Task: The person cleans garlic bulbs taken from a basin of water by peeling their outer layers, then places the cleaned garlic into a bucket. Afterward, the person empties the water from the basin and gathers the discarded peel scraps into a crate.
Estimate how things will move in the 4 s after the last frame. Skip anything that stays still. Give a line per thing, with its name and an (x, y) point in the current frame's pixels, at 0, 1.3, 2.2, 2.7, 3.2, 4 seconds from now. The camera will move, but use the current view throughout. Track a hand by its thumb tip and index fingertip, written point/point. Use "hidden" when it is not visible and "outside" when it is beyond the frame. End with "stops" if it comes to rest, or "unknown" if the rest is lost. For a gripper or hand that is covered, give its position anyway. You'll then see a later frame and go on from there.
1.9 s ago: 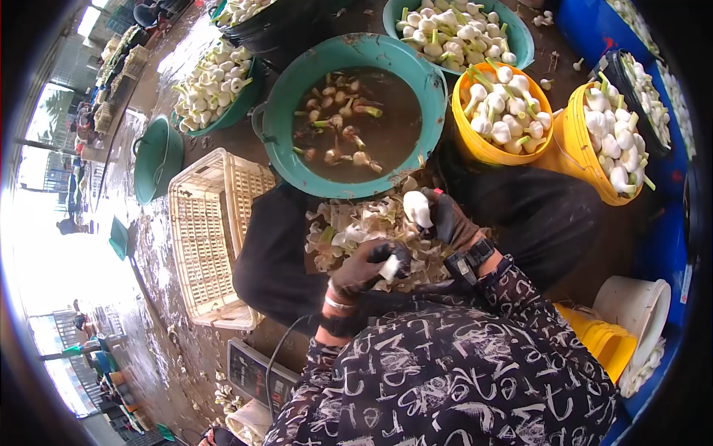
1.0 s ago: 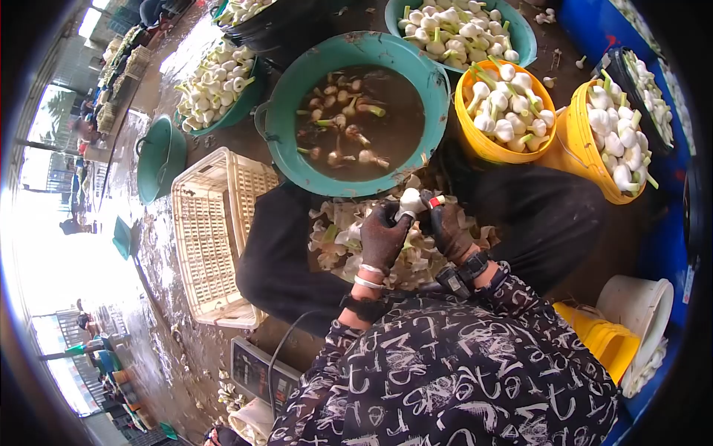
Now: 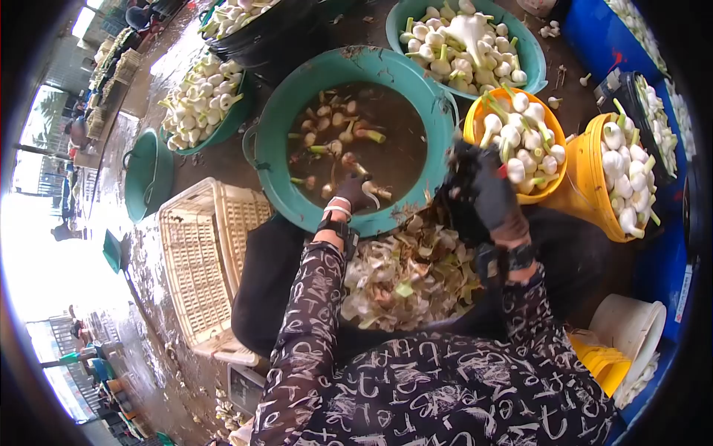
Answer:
small knife with red band: (501, 172) (453, 254) (434, 260) (442, 258) (443, 287) (422, 269)
garlic bulb with stalk: (367, 187) (429, 270) (424, 282) (437, 284) (417, 295) (394, 273)
left hand: (372, 200)/(368, 175) (430, 272)/(423, 246) (405, 261)/(403, 257) (417, 274)/(416, 266) (398, 287)/(397, 268) (387, 279)/(377, 263)
right hand: (491, 151)/(455, 151) (434, 264)/(423, 259) (433, 265)/(417, 255) (432, 274)/(424, 266) (429, 291)/(411, 263) (416, 265)/(411, 256)

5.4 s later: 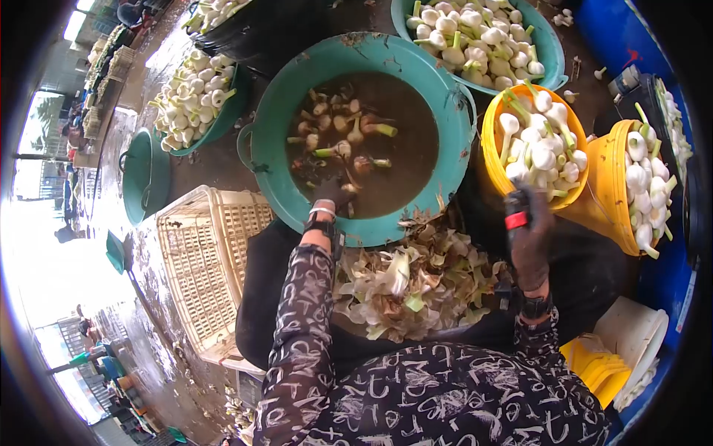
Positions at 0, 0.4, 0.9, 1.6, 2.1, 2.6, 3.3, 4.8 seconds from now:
small knife with red band: (516, 221) (431, 247) (452, 272) (458, 275) (457, 274) (459, 280) (426, 312) (442, 252)
small garlic bulb with stalk: hidden (419, 225) (423, 275) (427, 281) (436, 291) (441, 295) (412, 296) hidden
purple-streaked garlic bulb: hidden hidden hidden (379, 285) (379, 285) (379, 285) (379, 285) (432, 262)
left hand: (352, 193)/(340, 181) (409, 210)/(404, 217) (438, 285)/(427, 269) (434, 292)/(430, 279) (433, 292)/(423, 278) (429, 302)/(433, 287) (399, 287)/(404, 281) (431, 266)/(420, 242)
right hand: (510, 201)/(518, 184) (424, 240)/(430, 226) (444, 264)/(441, 265) (456, 276)/(437, 277) (451, 270)/(437, 287) (453, 275)/(436, 292) (426, 308)/(416, 297) (436, 248)/(440, 245)

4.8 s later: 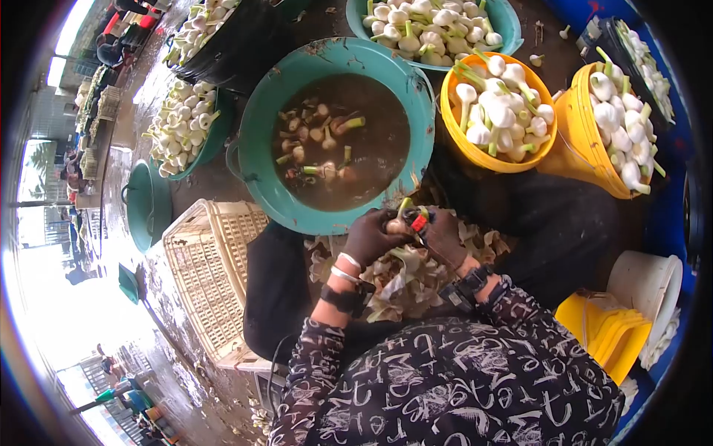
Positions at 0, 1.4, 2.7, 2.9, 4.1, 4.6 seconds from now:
small knife with red band: (419, 223) (431, 261) (436, 241) (445, 225) (486, 170) (427, 253)
small garlic bulb with stalk: hidden (436, 248) (430, 268) (438, 250) hidden hidden
purple-streaked garlic bulb: (397, 225) (404, 278) (416, 272) (428, 248) hidden hidden
large garlic bulb with stalk: hidden (367, 206) (367, 206) (367, 206) (384, 190) (414, 280)
left hand: (408, 236)/(395, 217) (394, 265)/(396, 252) (398, 261)/(398, 256) (395, 271)/(396, 268) (383, 203)/(377, 180) (426, 272)/(411, 251)
right hand: (411, 219)/(416, 217) (416, 265)/(404, 247) (418, 269)/(412, 263) (431, 238)/(424, 235) (478, 155)/(488, 160) (419, 251)/(421, 252)

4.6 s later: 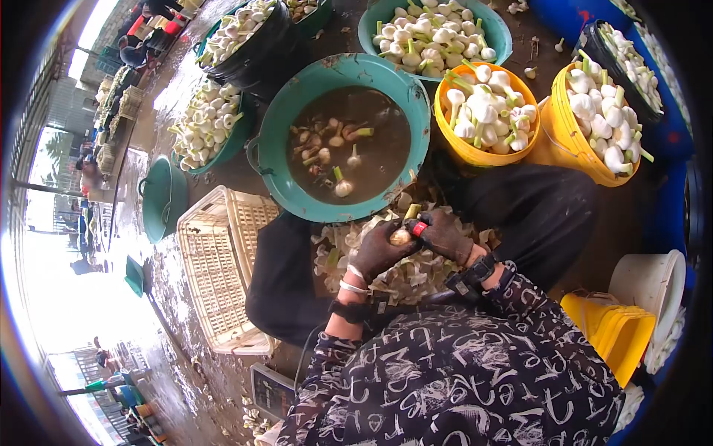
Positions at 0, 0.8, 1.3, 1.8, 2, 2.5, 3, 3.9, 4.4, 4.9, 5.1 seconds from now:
small knife with red band: (419, 229) (419, 230) (412, 242) (445, 201) (441, 205) (445, 207) (508, 75) (512, 77) (475, 121) (424, 219) (420, 228)
large garlic bulb with stalk: (401, 235) (415, 227) (398, 229) (427, 210) (416, 210) (419, 215) (500, 80) (502, 58) (482, 71) stops
garlic bulb with thick green stalk: (343, 187) (343, 187) (343, 187) (343, 187) (343, 187) (343, 187) (357, 186) (358, 179) (396, 211) (399, 238) (402, 240)
left hand: (417, 243)/(405, 227) (406, 240)/(405, 228) (391, 240)/(384, 222) (345, 265)/(347, 257) (400, 239)/(386, 230) (367, 232)/(357, 233) (365, 182)/(348, 182) (367, 190)/(358, 173) (408, 220)/(398, 202) (415, 249)/(399, 222) (419, 251)/(402, 228)
right hand: (410, 225)/(414, 229) (411, 233)/(409, 224) (409, 235)/(399, 218) (431, 211)/(421, 208) (429, 203)/(415, 208) (438, 200)/(423, 207) (512, 77)/(520, 76) (499, 76)/(493, 61) (466, 117)/(475, 121) (414, 219)/(415, 223) (409, 225)/(410, 225)

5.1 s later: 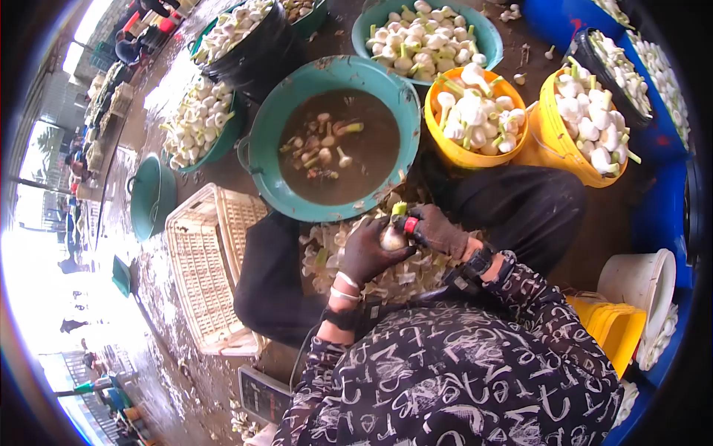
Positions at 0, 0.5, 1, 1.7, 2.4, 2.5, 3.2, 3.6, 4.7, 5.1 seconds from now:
small knife with red band: (410, 225) (420, 210) (418, 229) (404, 228) (405, 236) (409, 248) (410, 218) (424, 204) (418, 216) (433, 212)
garlic bulb with thick green stalk: (393, 235) (390, 219) (400, 223) (386, 234) (399, 230) (398, 237) (390, 242) (398, 222) (395, 214) (402, 215)
left hand: (410, 247)/(393, 225) (403, 233)/(377, 201) (375, 227)/(384, 227) (400, 247)/(381, 218) (394, 246)/(381, 235) (387, 241)/(382, 237) (373, 269)/(372, 258) (364, 261)/(357, 250) (388, 226)/(378, 217) (334, 231)/(327, 232)
right hand: (399, 222)/(400, 223) (402, 216)/(390, 216) (406, 231)/(393, 216) (395, 223)/(402, 221) (396, 238)/(392, 224) (397, 249)/(389, 225) (399, 226)/(387, 223) (415, 199)/(399, 205) (410, 208)/(401, 212) (420, 204)/(398, 210)

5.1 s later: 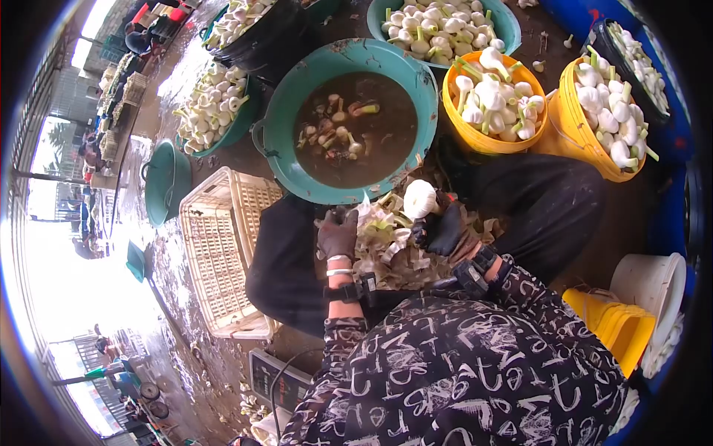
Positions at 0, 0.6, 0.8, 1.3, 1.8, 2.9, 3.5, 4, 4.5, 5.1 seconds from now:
small knife with red band: (450, 197) (446, 186) (524, 84) (484, 116) (452, 214) (432, 159) (422, 193) (422, 183) (434, 207) (418, 203)
garlic bulb with thick green stalk: (419, 198) (433, 197) (469, 41) hidden hidden hidden hidden hidden hidden hidden
white garlic bulb: hidden hidden hidden (483, 96) (438, 184) hidden hidden hidden hidden hidden
muddy garlic bulb with stalk: hidden hidden hidden hidden hidden (361, 162) (374, 171) (402, 182) (400, 197) (394, 208)
left hand: (349, 214)/(342, 215) (396, 208)/(393, 200) (396, 208)/(394, 201) (405, 202)/(398, 191) (416, 172)/(414, 170) (374, 173)/(370, 171) (375, 158)/(367, 158) (413, 193)/(402, 174) (385, 202)/(389, 201) (407, 211)/(398, 196)
right hand: (437, 189)/(415, 194) (443, 175)/(448, 181) (504, 79)/(497, 76) (482, 107)/(490, 70) (446, 202)/(441, 148) (423, 151)/(420, 162) (413, 187)/(410, 186) (413, 173)/(417, 181) (430, 203)/(429, 201) (410, 196)/(413, 199)

